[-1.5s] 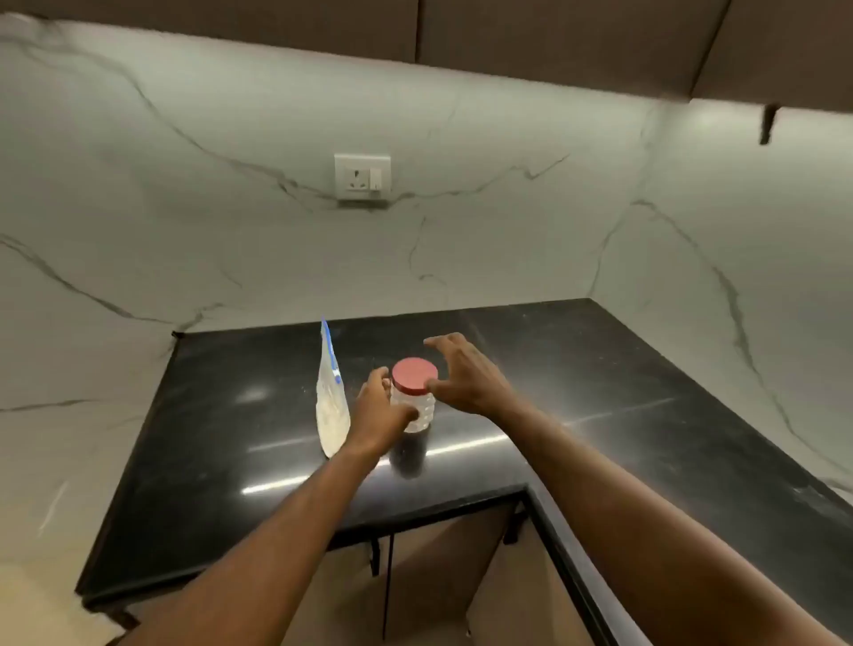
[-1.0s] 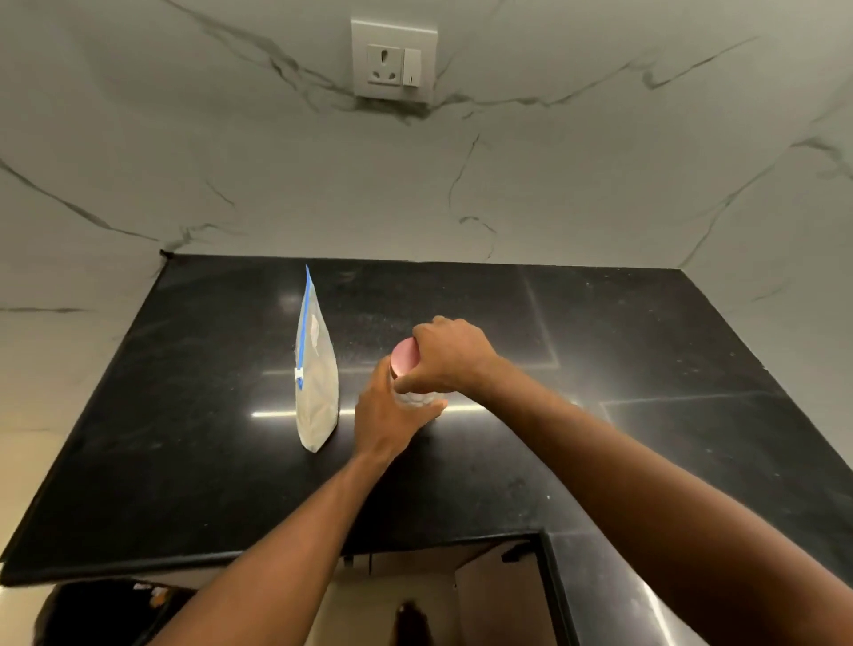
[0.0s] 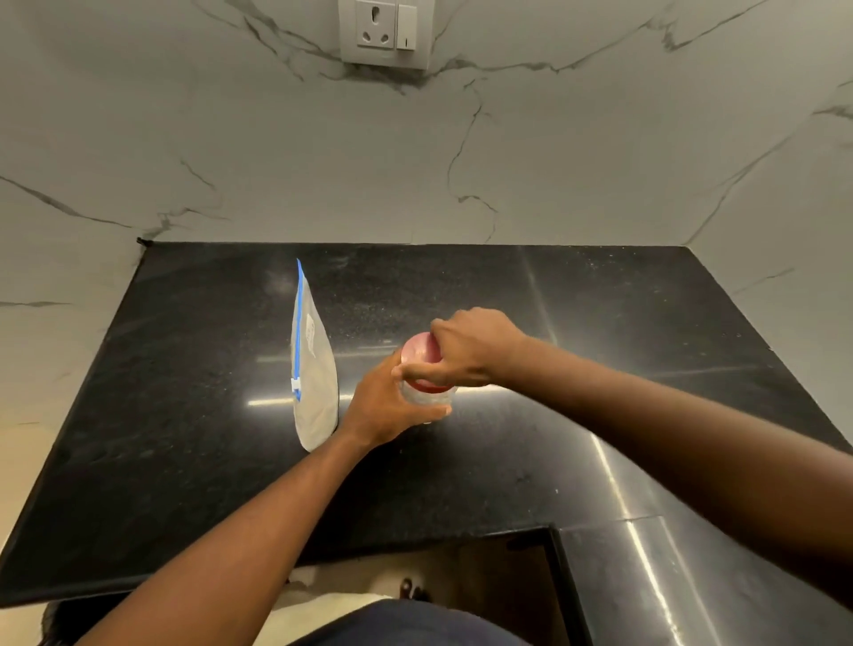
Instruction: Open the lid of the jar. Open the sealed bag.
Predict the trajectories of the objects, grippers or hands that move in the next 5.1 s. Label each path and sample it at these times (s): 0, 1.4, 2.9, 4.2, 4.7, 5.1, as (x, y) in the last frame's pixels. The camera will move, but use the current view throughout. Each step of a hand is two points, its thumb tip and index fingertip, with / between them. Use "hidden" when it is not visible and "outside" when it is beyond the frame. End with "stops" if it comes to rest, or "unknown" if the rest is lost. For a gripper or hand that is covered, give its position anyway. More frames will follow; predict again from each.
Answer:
red jar lid: (425, 357) (490, 370) stops
translucent bag with blue zipper: (313, 365) (313, 365) (312, 372) (320, 384) (338, 263) (431, 236)
left hand: (455, 403)/(430, 350) (332, 448)/(322, 440) (258, 328)/(277, 336) (354, 297)/(314, 321) (347, 184)/(344, 187) (473, 109)/(464, 130)
right hand: (399, 372)/(446, 350) (375, 367)/(366, 359) (292, 317)/(303, 332) (318, 340)/(315, 356) (402, 276)/(399, 277) (508, 273)/(492, 289)

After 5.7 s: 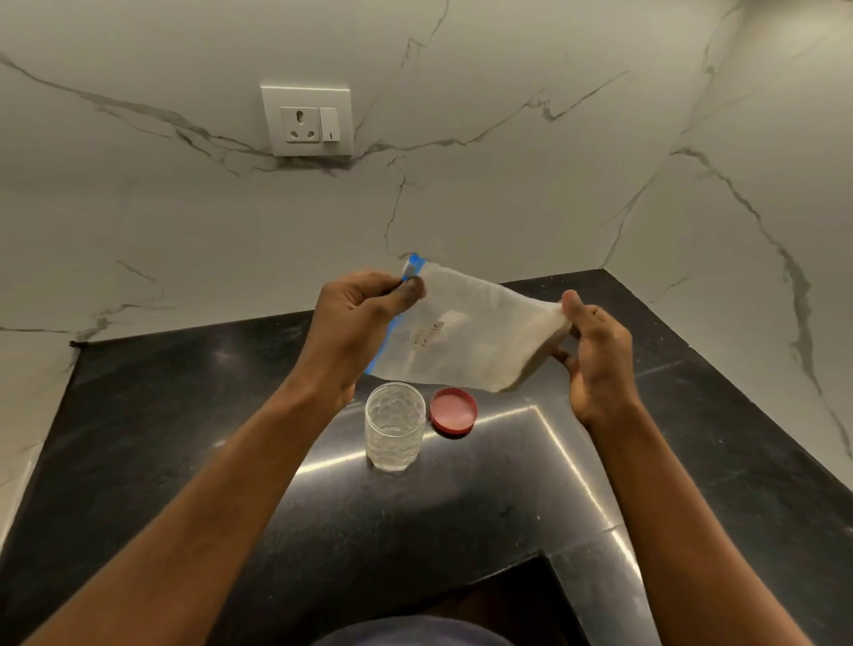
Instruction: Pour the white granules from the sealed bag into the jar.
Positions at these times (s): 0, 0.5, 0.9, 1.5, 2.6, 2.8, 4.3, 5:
translucent bag with blue zipper: (464, 330) (471, 348) (471, 351) (456, 348) (448, 352) (442, 354) (440, 363) (431, 357)
left hand: (415, 281)/(425, 283) (390, 332)/(400, 337) (374, 342)/(383, 349) (359, 353)/(369, 353) (355, 361)/(365, 357) (354, 362)/(364, 359) (378, 292)/(359, 273) (367, 382)/(371, 373)
right hand: (566, 295)/(562, 318) (559, 288)/(559, 306) (537, 278)/(550, 290) (508, 270)/(521, 278) (502, 274)/(516, 283) (493, 283)/(509, 289) (511, 345)/(505, 343) (496, 327)/(492, 327)

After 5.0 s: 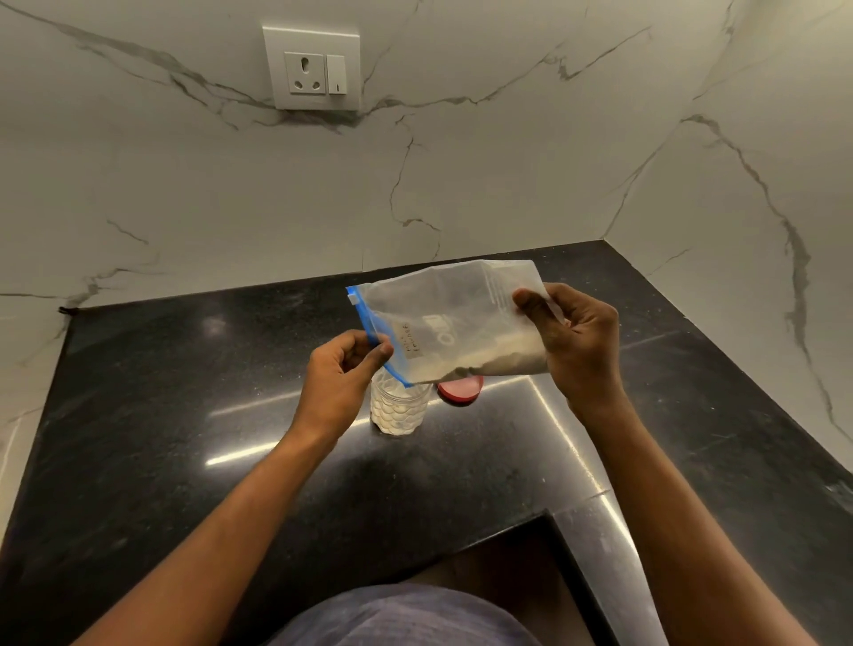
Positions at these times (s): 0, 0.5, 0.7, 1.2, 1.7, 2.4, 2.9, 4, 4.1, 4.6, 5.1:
right hand: (520, 294)/(516, 293) (506, 291)/(501, 291) (509, 289)/(503, 290) (506, 286)/(500, 290) (515, 287)/(511, 295) (508, 279)/(505, 292) stops

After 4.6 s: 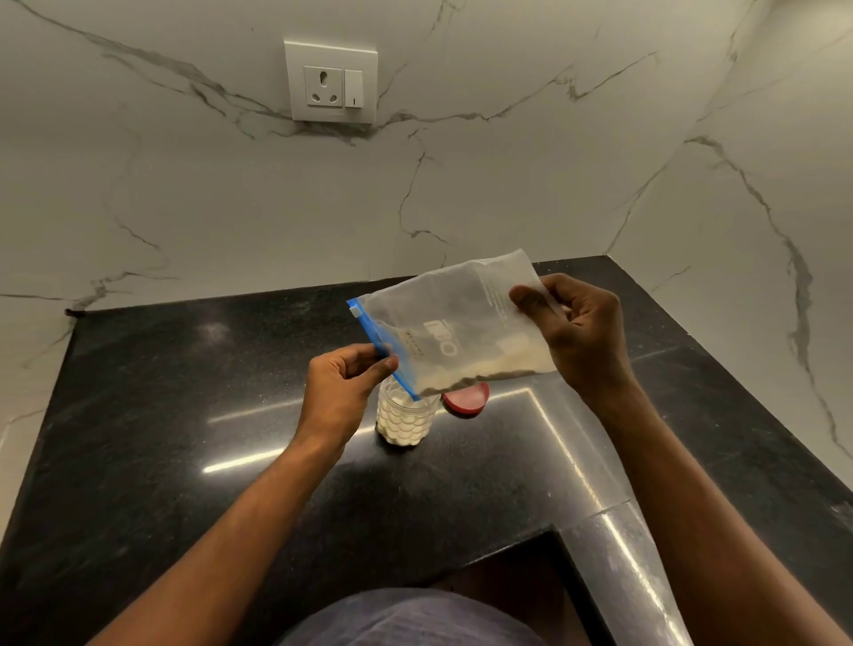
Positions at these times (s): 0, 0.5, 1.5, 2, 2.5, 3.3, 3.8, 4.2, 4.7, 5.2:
translucent bag with blue zipper: (453, 325) (459, 323) (457, 332) (455, 329) (455, 331) (445, 349) (444, 346) (446, 345) (436, 344) (440, 339)
left hand: (390, 364)/(391, 346) (392, 364)/(394, 346) (391, 368)/(391, 349) (391, 369)/(391, 352) (389, 372)/(390, 354) (385, 371)/(386, 354) (387, 374)/(387, 355) (387, 374)/(387, 356) (378, 375)/(376, 358) (380, 373)/(379, 357)
right hand: (520, 288)/(519, 297) (525, 288)/(522, 297) (520, 293)/(519, 282) (515, 287)/(512, 276) (512, 289)/(510, 279) (516, 341)/(511, 339) (520, 331)/(516, 324) (509, 331)/(513, 319) (507, 341)/(510, 334) (507, 337)/(512, 331)

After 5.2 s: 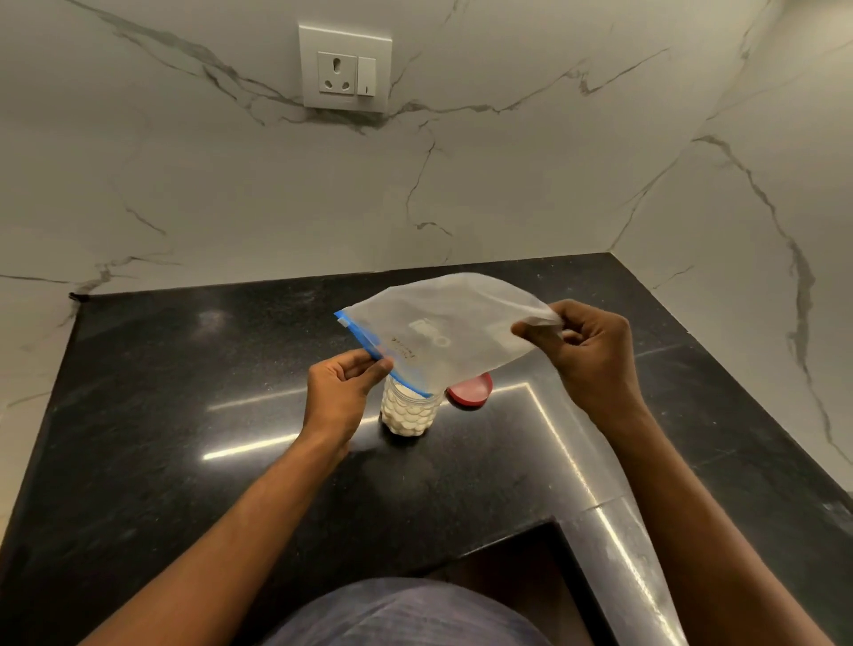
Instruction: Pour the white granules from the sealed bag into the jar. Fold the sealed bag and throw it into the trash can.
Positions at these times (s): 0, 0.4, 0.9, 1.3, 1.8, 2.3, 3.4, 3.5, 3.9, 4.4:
translucent bag with blue zipper: (449, 330) (446, 334) (458, 337) (452, 325) (451, 332) (481, 326) (453, 410) (456, 414) (446, 421) (467, 389)
left hand: (388, 363)/(387, 348) (390, 363)/(389, 346) (392, 366)/(391, 347) (392, 360)/(391, 343) (393, 360)/(391, 342) (401, 352)/(400, 334) (439, 324)/(441, 295) (446, 326)/(452, 286) (474, 308)/(479, 314) (401, 305)/(408, 317)
right hand: (517, 330)/(521, 325) (518, 331)/(519, 323) (498, 288)/(507, 293) (496, 307)/(504, 279) (513, 322)/(514, 317) (545, 303)/(551, 297) (506, 308)/(495, 311) (500, 313)/(493, 316) (484, 320)/(475, 322) (521, 300)/(513, 303)

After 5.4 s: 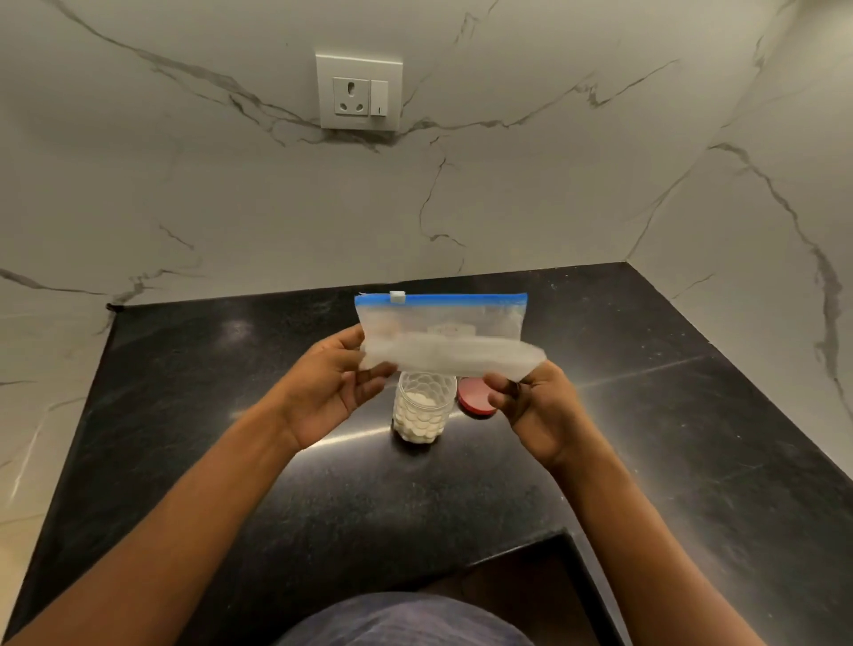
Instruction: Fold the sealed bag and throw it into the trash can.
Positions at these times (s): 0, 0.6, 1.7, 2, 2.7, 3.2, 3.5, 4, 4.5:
translucent bag with blue zipper: (446, 336) (439, 328) (420, 347) (411, 350) (432, 365) (424, 347) (423, 357) (406, 383) (243, 470)
left hand: (381, 354)/(399, 326) (402, 315)/(419, 312) (459, 333)/(463, 334) (397, 324)/(420, 330) (405, 375)/(430, 347) (419, 356)/(411, 334) (416, 356)/(408, 349) (400, 380)/(389, 375) (148, 498)/(150, 491)
right hand: (499, 366)/(487, 348) (505, 340)/(474, 334) (428, 363)/(428, 319) (425, 389)/(425, 325) (456, 375)/(446, 355) (454, 355)/(435, 344) (438, 354)/(428, 339) (419, 374)/(417, 372) (269, 487)/(275, 484)

